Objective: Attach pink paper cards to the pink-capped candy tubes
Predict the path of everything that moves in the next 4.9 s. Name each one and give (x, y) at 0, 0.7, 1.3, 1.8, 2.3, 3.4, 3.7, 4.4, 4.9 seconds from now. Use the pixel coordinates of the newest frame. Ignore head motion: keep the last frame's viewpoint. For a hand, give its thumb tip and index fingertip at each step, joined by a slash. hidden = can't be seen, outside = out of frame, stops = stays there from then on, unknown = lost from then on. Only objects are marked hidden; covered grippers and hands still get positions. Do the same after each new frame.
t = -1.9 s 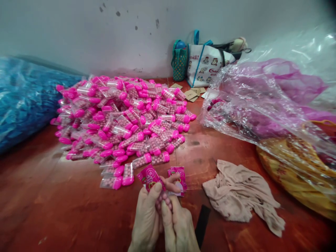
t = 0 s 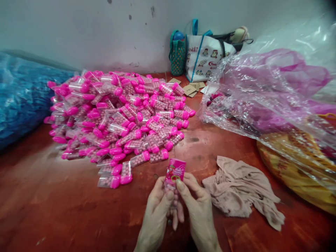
pink-capped candy tube: (171, 189) (174, 186) (175, 186) (174, 184) (173, 200) (169, 189) (161, 188) (156, 184) (161, 187)
pink printed label sleeve: (176, 172) (185, 175) (183, 173) (181, 173) (173, 183) (163, 178) (157, 178) (153, 176) (158, 178)
left hand: (174, 188)/(175, 184) (178, 188)/(176, 179) (180, 191)/(176, 177) (175, 188)/(171, 183) (164, 183)/(167, 179) (167, 180)/(167, 173) (159, 176)/(160, 174) (154, 173)/(159, 173) (159, 175)/(163, 176)
right hand: (179, 183)/(174, 180) (177, 181)/(174, 186) (177, 178)/(174, 179) (179, 179)/(172, 179) (173, 188)/(165, 183) (164, 197)/(161, 189) (167, 197)/(161, 198) (170, 194)/(166, 184) (175, 195)/(168, 186)

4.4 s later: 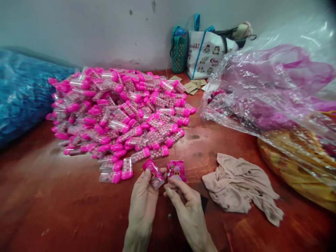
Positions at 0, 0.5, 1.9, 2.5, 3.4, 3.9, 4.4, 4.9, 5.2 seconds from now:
pink-capped candy tube: (156, 179) (161, 182) (156, 181) (158, 185) (155, 189) (152, 192) (156, 191) (160, 188) (162, 190)
pink printed label sleeve: (153, 172) (158, 174) (152, 172) (153, 177) (151, 187) (146, 183) (151, 182) (152, 179) (154, 181)
left hand: (154, 169)/(159, 169) (159, 171)/(163, 172) (153, 171)/(154, 167) (150, 176)/(157, 173) (155, 192)/(152, 184) (146, 180)/(148, 175) (151, 180)/(153, 176) (158, 180)/(154, 176) (159, 181)/(156, 179)
right hand: (170, 189)/(165, 180) (175, 190)/(168, 181) (164, 184)/(162, 179) (164, 192)/(162, 186) (169, 191)/(167, 196) (170, 192)/(168, 191) (163, 194)/(162, 187) (169, 186)/(167, 183) (173, 187)/(169, 182)

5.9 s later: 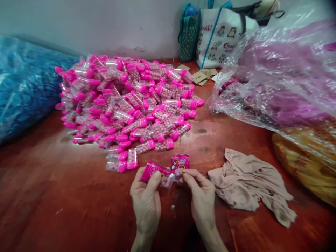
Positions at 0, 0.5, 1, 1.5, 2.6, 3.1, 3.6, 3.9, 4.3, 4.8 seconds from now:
pink-capped candy tube: (165, 179) (166, 176) (167, 177) (169, 176) (149, 186) hidden hidden hidden hidden hidden
pink printed label sleeve: (156, 173) (160, 168) (163, 170) (164, 169) (144, 179) hidden hidden hidden hidden hidden
left hand: (160, 171)/(154, 169) (162, 170)/(161, 168) (169, 176)/(167, 170) (174, 175)/(167, 171) (144, 182)/(135, 169) unknown
right hand: (185, 175)/(183, 172) (172, 183)/(171, 179) (168, 189)/(170, 190) (173, 184)/(176, 185) (186, 190)/(186, 184) (220, 186)/(230, 168) (238, 194)/(237, 193) (247, 199)/(241, 191) (250, 189)/(253, 184) (187, 169)/(187, 175)

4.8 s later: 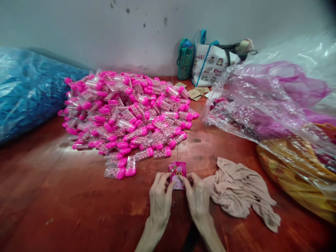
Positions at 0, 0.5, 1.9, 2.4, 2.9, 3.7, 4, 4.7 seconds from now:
pink printed label sleeve: (178, 176) (179, 178) (167, 182) (165, 183) (165, 183) (163, 187) (163, 187) (163, 179)
left hand: (173, 180)/(174, 176) (171, 180)/(173, 176) (172, 179)/(170, 179) (169, 177)/(169, 183) (170, 176)/(169, 182) (167, 178)/(164, 179) (169, 177)/(166, 180) (166, 175)/(163, 176)
right hand: (183, 175)/(183, 182) (189, 179)/(185, 176) (174, 189)/(171, 197) (174, 187)/(169, 197) (174, 185)/(172, 199) (169, 188)/(167, 195) (170, 186)/(168, 196) (168, 186)/(168, 184)

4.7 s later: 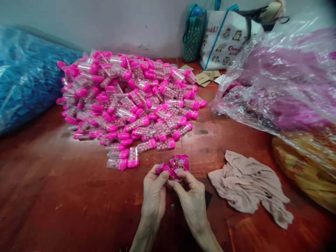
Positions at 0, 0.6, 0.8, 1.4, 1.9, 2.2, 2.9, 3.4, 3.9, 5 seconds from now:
pink printed label sleeve: (166, 173) (164, 176) (162, 176) (163, 181) (160, 182) (155, 182) (116, 180) (119, 179) (121, 175) (137, 166)
pink-capped candy tube: (146, 146) (146, 146) (146, 146) (146, 146) (146, 146) (146, 146) (149, 154) (151, 169) (151, 173) (158, 179)
left hand: (170, 170)/(166, 170) (165, 172)/(157, 167) (165, 175)/(156, 168) (164, 176)/(155, 170) (164, 178)/(158, 181) (159, 180)/(159, 178) (108, 175)/(108, 174) (113, 175)/(113, 173) (116, 172)/(117, 170) (145, 168)/(132, 154)
right hand: (171, 181)/(172, 178) (173, 178)/(171, 194) (173, 179)/(170, 193) (172, 182)/(167, 177) (173, 180)/(166, 179) (167, 183)/(161, 186) (145, 167)/(140, 164) (146, 177)/(147, 167) (151, 178)/(154, 162) (157, 187)/(155, 172)

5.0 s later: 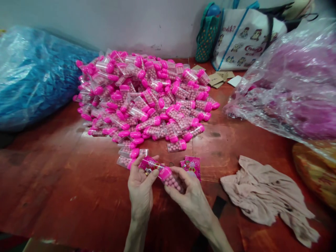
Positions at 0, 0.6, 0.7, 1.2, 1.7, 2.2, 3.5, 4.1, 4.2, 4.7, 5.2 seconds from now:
pink printed label sleeve: (150, 165) (154, 160) (153, 159) (157, 157) (157, 159) (159, 157) (188, 161) (198, 166) (198, 165) (200, 169) (193, 166)
pink-capped candy tube: (171, 180) (169, 173) (169, 173) (169, 175) (168, 175) (169, 174) (179, 178) (182, 181) (180, 181) (181, 183) (182, 187)
left hand: (158, 168)/(145, 153) (162, 168)/(160, 165) (162, 169)/(160, 164) (164, 167)/(166, 161) (164, 167)/(168, 163) (168, 168)/(171, 161) (185, 185)/(184, 179) (188, 187)/(188, 180) (187, 185)/(188, 179) (189, 185)/(178, 171) (180, 174)/(176, 166)
right hand: (169, 187)/(167, 172) (171, 181)/(168, 164) (171, 181)/(170, 163) (169, 182)/(171, 166) (166, 182)/(173, 174) (167, 180)/(174, 175) (182, 172)/(179, 170) (189, 169)/(185, 172) (186, 170)/(184, 174) (187, 174)/(186, 173) (183, 177)/(181, 179)

